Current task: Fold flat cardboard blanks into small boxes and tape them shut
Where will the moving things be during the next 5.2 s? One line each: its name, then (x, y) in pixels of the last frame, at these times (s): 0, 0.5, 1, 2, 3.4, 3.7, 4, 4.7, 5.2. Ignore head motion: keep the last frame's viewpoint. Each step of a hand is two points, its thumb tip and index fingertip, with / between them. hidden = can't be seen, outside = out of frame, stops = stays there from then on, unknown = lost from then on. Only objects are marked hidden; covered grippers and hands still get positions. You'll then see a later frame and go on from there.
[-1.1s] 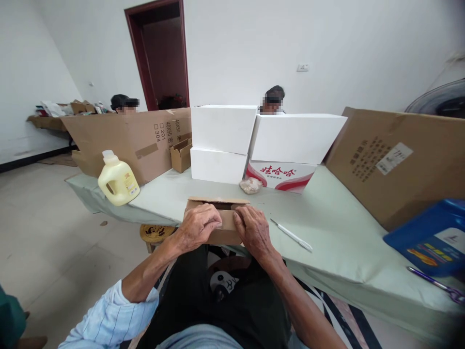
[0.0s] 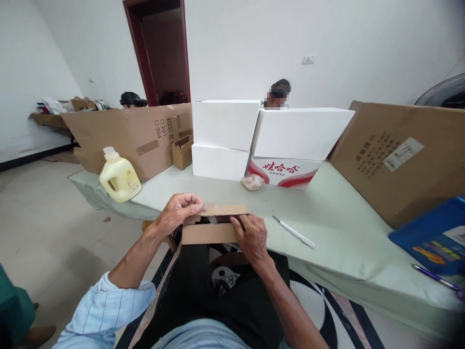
small brown cardboard box: (215, 225) (212, 227) (212, 228) (211, 227) (216, 235) (225, 246) (240, 243) (246, 228) (244, 229)
strip of clear tape: (209, 209) (207, 210) (216, 215) (212, 208) (208, 192) (222, 184) (245, 175) hidden hidden
left hand: (204, 205)/(202, 210) (204, 206)/(200, 210) (216, 208)/(213, 209) (216, 212)/(217, 207) (211, 186)/(205, 191) (227, 177)/(219, 182) (245, 169)/(244, 173) (257, 189)/(256, 191) (253, 188)/(258, 182)
right hand: (232, 217)/(233, 222) (232, 215)/(233, 229) (231, 216)/(233, 230) (230, 215)/(233, 231) (237, 222)/(239, 239) (249, 226)/(251, 243) (265, 232)/(264, 240) (260, 239)/(258, 238) (258, 241)/(255, 238)

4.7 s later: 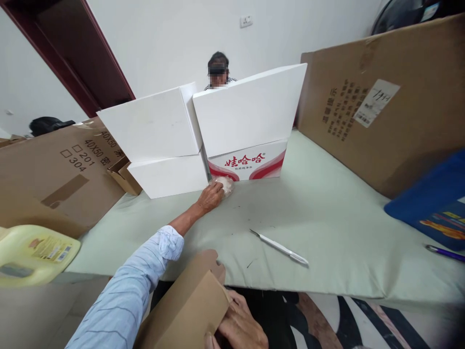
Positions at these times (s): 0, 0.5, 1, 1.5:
small brown cardboard box: (187, 308) (185, 311) outside (156, 347)
left hand: (223, 195)/(223, 196) (220, 193)/(223, 184) (218, 197)/(224, 192) (103, 345)/outside
right hand: (214, 321)/(205, 328) (210, 325)/(202, 328) (198, 318)/(196, 341) (191, 280)/(202, 311)

